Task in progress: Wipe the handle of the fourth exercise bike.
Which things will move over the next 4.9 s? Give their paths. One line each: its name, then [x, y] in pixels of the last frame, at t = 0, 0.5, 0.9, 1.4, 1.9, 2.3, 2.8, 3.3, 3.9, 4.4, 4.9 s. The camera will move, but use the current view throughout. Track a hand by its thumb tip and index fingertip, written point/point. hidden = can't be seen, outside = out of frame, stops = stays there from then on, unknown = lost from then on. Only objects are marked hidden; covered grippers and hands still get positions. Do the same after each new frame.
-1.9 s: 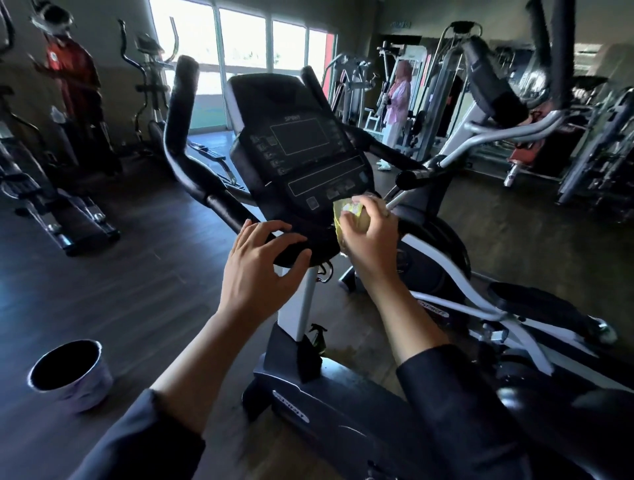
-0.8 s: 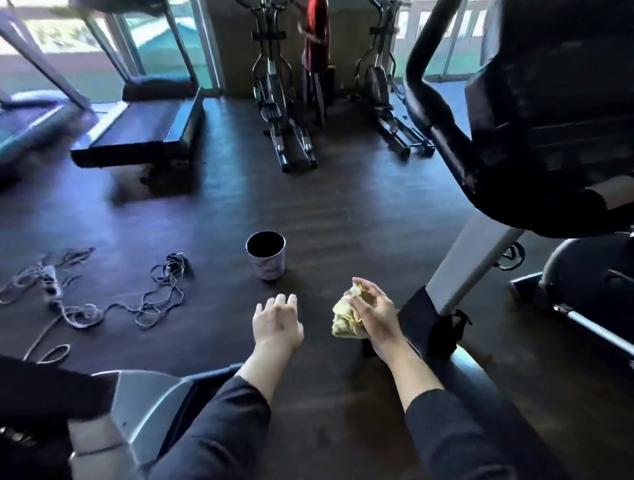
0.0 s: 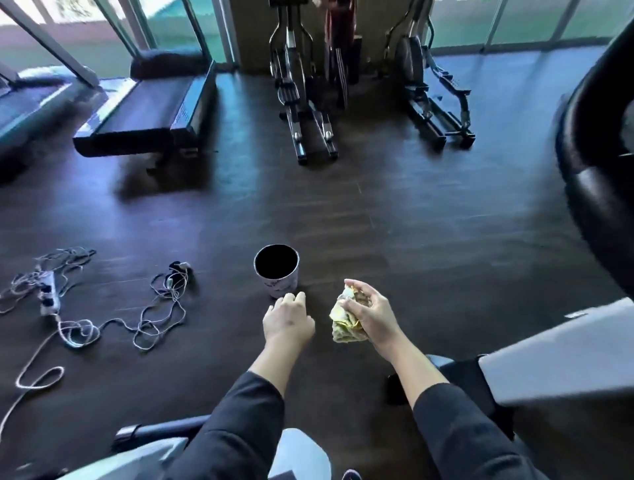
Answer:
yellow rag: [349, 317] [363, 218] [424, 176] [528, 167] [630, 178] outside outside outside outside outside outside
left hand: [307, 313]/[302, 298] [334, 212]/[335, 201] [403, 169]/[411, 158] [506, 156]/[517, 150] [621, 169]/outside outside outside outside outside outside outside
right hand: [338, 302]/[341, 283] [363, 203]/[370, 195] [428, 163]/[438, 156] [537, 157]/[551, 152] outside outside outside outside outside outside outside

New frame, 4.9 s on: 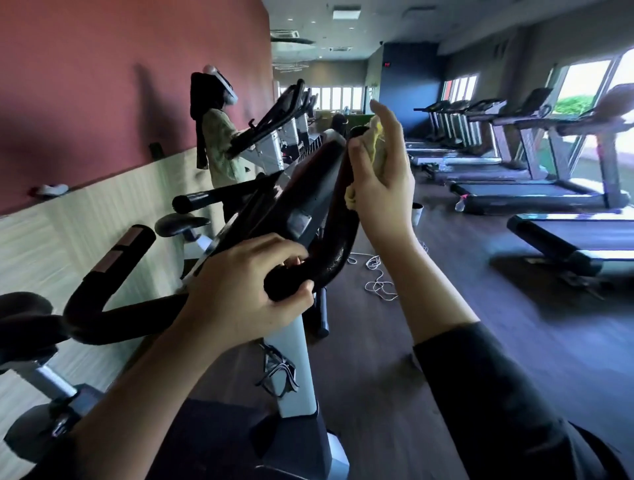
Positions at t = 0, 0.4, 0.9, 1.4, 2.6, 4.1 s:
yellow rag: [369, 158] [357, 181] [358, 164] [350, 178] [349, 179] [322, 263]
left hand: [309, 281]/[309, 259] [306, 281]/[311, 258] [294, 282]/[303, 268] [285, 284]/[298, 273] [259, 313]/[286, 262] [199, 329]/[229, 262]
right hand: [353, 139]/[363, 100] [362, 149]/[361, 126] [333, 155]/[360, 125] [332, 166]/[365, 126] [326, 179]/[353, 132] [309, 257]/[345, 224]

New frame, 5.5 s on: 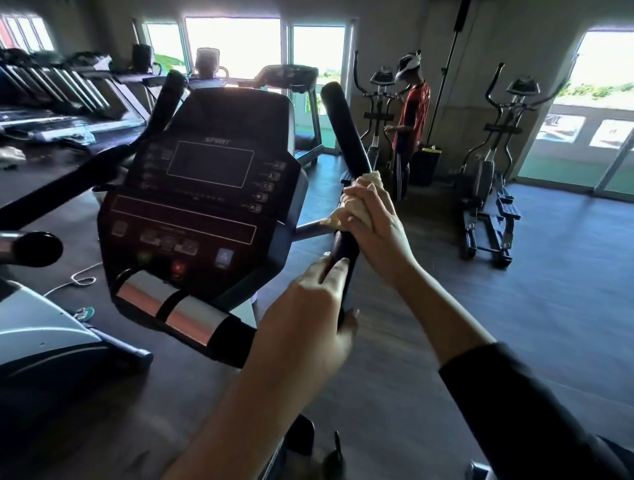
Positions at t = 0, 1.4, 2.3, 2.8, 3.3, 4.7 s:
yellow rag: [357, 205] [333, 251] [321, 289] [292, 327] [277, 341] [278, 378]
left hand: [361, 295]/[348, 235] [281, 364]/[290, 326] [235, 367]/[251, 319] [214, 358]/[229, 306] [206, 350]/[213, 298] [172, 298]/[150, 271]
right hand: [343, 218]/[342, 196] [321, 254]/[320, 220] [309, 289]/[322, 250] [273, 324]/[298, 291] [265, 340]/[286, 299] [253, 410]/[218, 320]

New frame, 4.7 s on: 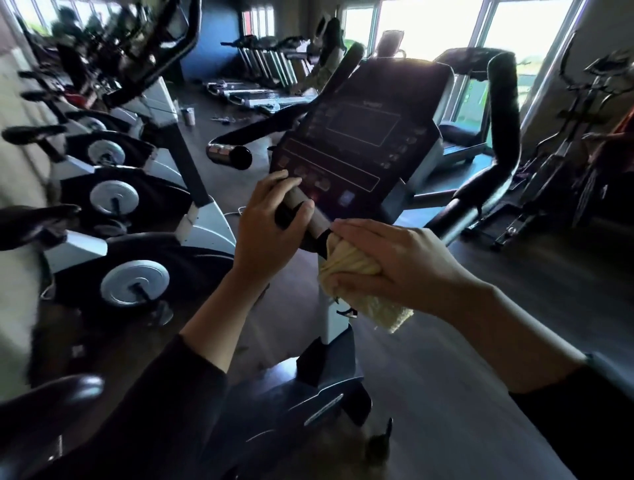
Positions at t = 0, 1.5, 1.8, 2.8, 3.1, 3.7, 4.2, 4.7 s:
yellow rag: [359, 277] [348, 260] [331, 240] [302, 208] [292, 193] [304, 208] [289, 197] [384, 260]
left hand: [307, 200]/[298, 182] [302, 197]/[296, 179] [290, 185]/[290, 171] [276, 191]/[281, 175] [275, 191]/[279, 174] [277, 193]/[281, 178] [276, 192]/[284, 181] [296, 283]/[299, 244]
right hand: [335, 283]/[331, 223] [338, 282]/[324, 223] [313, 241]/[318, 196] [288, 216]/[294, 169] [274, 195]/[286, 163] [281, 210]/[302, 176] [269, 214]/[287, 164] [360, 280]/[378, 219]

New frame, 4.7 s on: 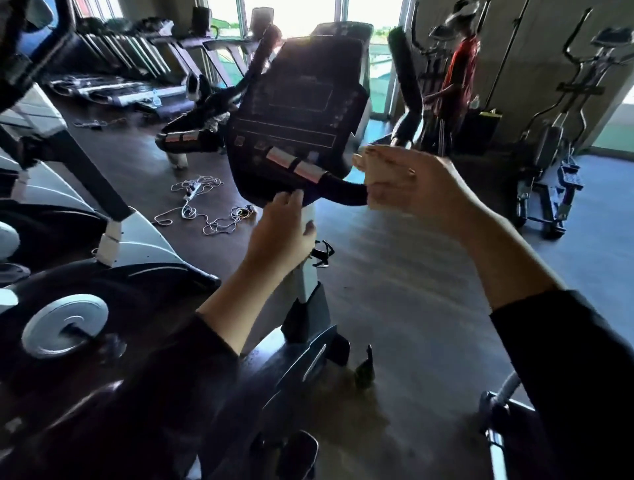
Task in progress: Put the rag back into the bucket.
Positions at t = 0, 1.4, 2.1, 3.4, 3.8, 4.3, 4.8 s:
yellow rag: [378, 176] [489, 342] [502, 251] [415, 148] [382, 133] [342, 123] [302, 124]
left hand: [308, 222]/[299, 193] [447, 325]/[445, 320] [475, 240]/[471, 238] [404, 151]/[399, 150] [372, 140]/[368, 141] [336, 130]/[332, 131] [298, 129]/[294, 130]
right hand: [368, 193]/[366, 151] [489, 327]/[503, 323] [500, 240]/[508, 239] [413, 143]/[412, 142] [379, 131]/[378, 129] [339, 122]/[336, 119] [299, 122]/[294, 122]

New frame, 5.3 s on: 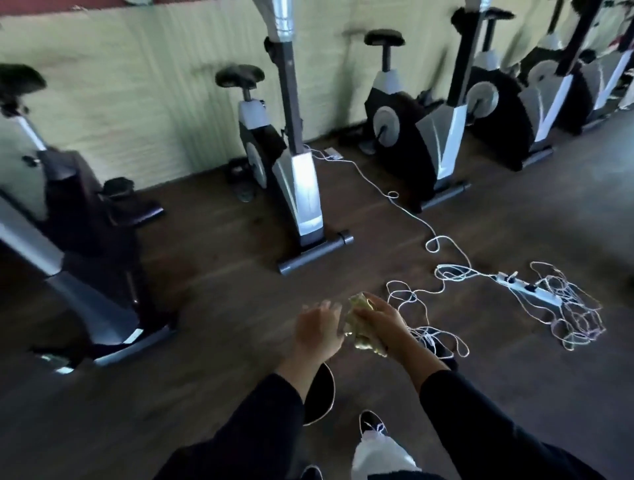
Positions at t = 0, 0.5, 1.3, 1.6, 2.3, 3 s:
yellow rag: [361, 325] [352, 303] [321, 365] [330, 376] [321, 397] [318, 422]
left hand: [345, 321]/[340, 308] [336, 311]/[337, 305] [300, 348]/[300, 339] [304, 371]/[304, 358] [302, 394]/[302, 385] [316, 454]/[317, 446]
right hand: [355, 308]/[353, 303] [346, 306]/[341, 297] [330, 348]/[341, 349] [339, 355]/[329, 350] [330, 380]/[322, 381] [333, 430]/[331, 431]

